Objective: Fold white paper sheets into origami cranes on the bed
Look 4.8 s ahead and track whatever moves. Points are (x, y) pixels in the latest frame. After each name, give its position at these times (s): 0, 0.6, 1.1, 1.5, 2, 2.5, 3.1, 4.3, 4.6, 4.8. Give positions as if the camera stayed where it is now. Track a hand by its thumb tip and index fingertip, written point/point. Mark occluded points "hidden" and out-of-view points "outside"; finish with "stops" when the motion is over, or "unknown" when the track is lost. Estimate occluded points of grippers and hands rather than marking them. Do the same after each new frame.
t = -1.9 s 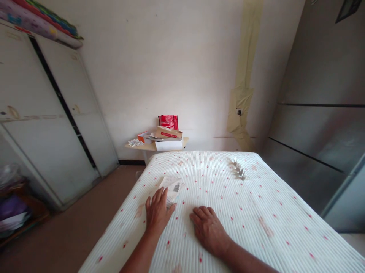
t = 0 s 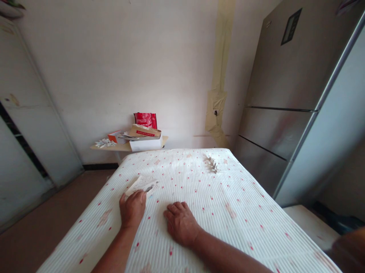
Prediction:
white printed paper sheet: (142, 187) (141, 188) (139, 186) (139, 185) (170, 201) (183, 223) (183, 214) stops
left hand: (145, 194)/(145, 194) (143, 194)/(145, 194) (139, 194)/(142, 190) (135, 192)/(136, 196) (159, 204)/(162, 202) (171, 233)/(181, 228) (171, 222)/(176, 219) (172, 220)/(178, 212) stops
right hand: (168, 223)/(167, 219) (169, 222)/(166, 219) (169, 222)/(167, 220) (170, 222)/(166, 220) (182, 199)/(179, 192) (192, 232)/(194, 235) (195, 209)/(197, 216) (197, 209)/(196, 214) stops

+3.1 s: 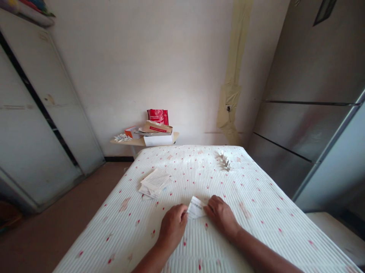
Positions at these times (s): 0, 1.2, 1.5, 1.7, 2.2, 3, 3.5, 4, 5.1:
left hand: (184, 214)/(188, 212) (184, 212)/(190, 206) (184, 212)/(190, 205) (184, 212)/(190, 205) (185, 213)/(192, 208) (192, 214)/(191, 210) (185, 215)/(189, 207) (174, 218)/(182, 210) (189, 210)/(194, 207)
right hand: (207, 205)/(209, 212) (209, 205)/(208, 210) (209, 204)/(208, 209) (209, 204)/(208, 209) (209, 205)/(208, 207) (205, 213)/(204, 213) (218, 211)/(214, 209) (220, 210)/(215, 208) (211, 213)/(210, 214)

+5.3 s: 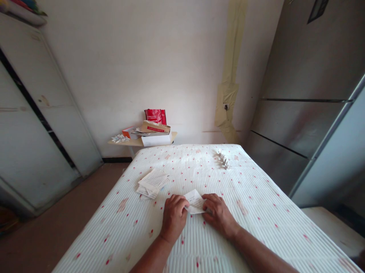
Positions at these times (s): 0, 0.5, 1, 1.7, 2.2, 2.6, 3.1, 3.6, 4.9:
white printed paper sheet: (194, 202) (195, 205) (195, 213) (193, 205) (191, 208) (191, 208) (191, 208) (191, 207) (194, 203)
left hand: (181, 210)/(189, 209) (180, 210)/(190, 204) (180, 220)/(193, 214) (183, 212)/(181, 223) (181, 215)/(181, 222) (180, 216)/(182, 221) (181, 216)/(182, 221) (181, 215)/(182, 221) (190, 216)/(193, 220)
right hand: (208, 214)/(204, 213) (210, 214)/(201, 204) (203, 221)/(201, 218) (200, 202)/(203, 207) (198, 203)/(202, 203) (199, 203)/(202, 203) (199, 203)/(202, 203) (198, 202)/(201, 202) (199, 212)/(200, 201)

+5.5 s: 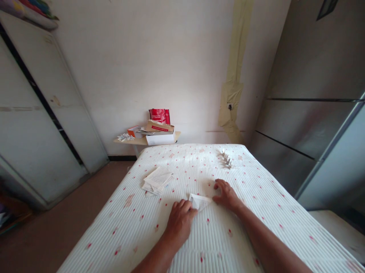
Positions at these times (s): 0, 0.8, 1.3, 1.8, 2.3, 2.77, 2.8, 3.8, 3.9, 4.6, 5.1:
left hand: (193, 214)/(196, 216) (196, 202)/(193, 202) (190, 204)/(189, 202) (183, 204)/(184, 203) (177, 204)/(180, 204) (187, 201)/(188, 202) (190, 202)/(189, 204) (180, 204)/(184, 204) (179, 205)/(183, 204) (186, 206)/(187, 197) (184, 204)/(187, 200)
right hand: (218, 196)/(215, 190) (208, 202)/(202, 204) (208, 202)/(202, 204) (208, 202)/(202, 204) (207, 201)/(202, 204) (207, 201)/(202, 205) (207, 201)/(202, 204) (216, 201)/(208, 198) (216, 201)/(208, 198) (209, 204)/(205, 194) (210, 203)/(207, 199)

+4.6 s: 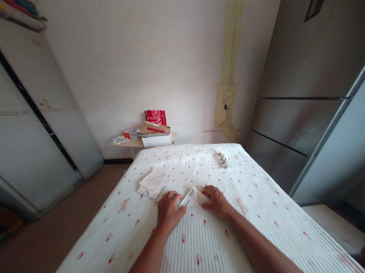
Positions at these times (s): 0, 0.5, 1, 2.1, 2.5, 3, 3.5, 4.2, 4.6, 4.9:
left hand: (182, 208)/(183, 199) (181, 206)/(183, 202) (178, 204)/(184, 205) (179, 207)/(188, 207) (180, 203)/(185, 204) (181, 200)/(180, 185) (181, 199)/(187, 191) (183, 201)/(188, 194) (184, 200)/(188, 194) (186, 200)/(190, 195)
right hand: (205, 205)/(201, 195) (206, 204)/(203, 200) (204, 207)/(200, 204) (206, 210)/(198, 194) (205, 209)/(197, 203) (203, 193)/(204, 199) (204, 194)/(203, 195) (204, 194)/(204, 194) (205, 193)/(206, 192) (208, 193)/(204, 191)

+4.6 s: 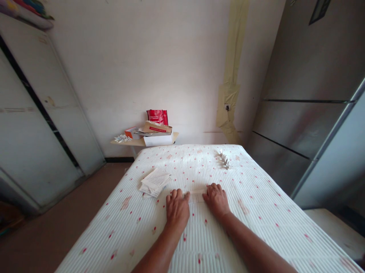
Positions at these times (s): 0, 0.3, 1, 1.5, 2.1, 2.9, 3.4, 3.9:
left hand: (186, 200)/(189, 193) (187, 200)/(191, 194) (186, 200)/(190, 195) (192, 201)/(190, 195) (189, 202)/(188, 193) (185, 203)/(186, 193) (177, 202)/(179, 190) (186, 201)/(180, 187)
right hand: (206, 194)/(207, 193) (209, 194)/(206, 192) (202, 200)/(199, 198) (199, 200)/(199, 200) (210, 199)/(205, 198) (201, 200)/(197, 202) (201, 200)/(197, 201) (198, 201)/(198, 200)

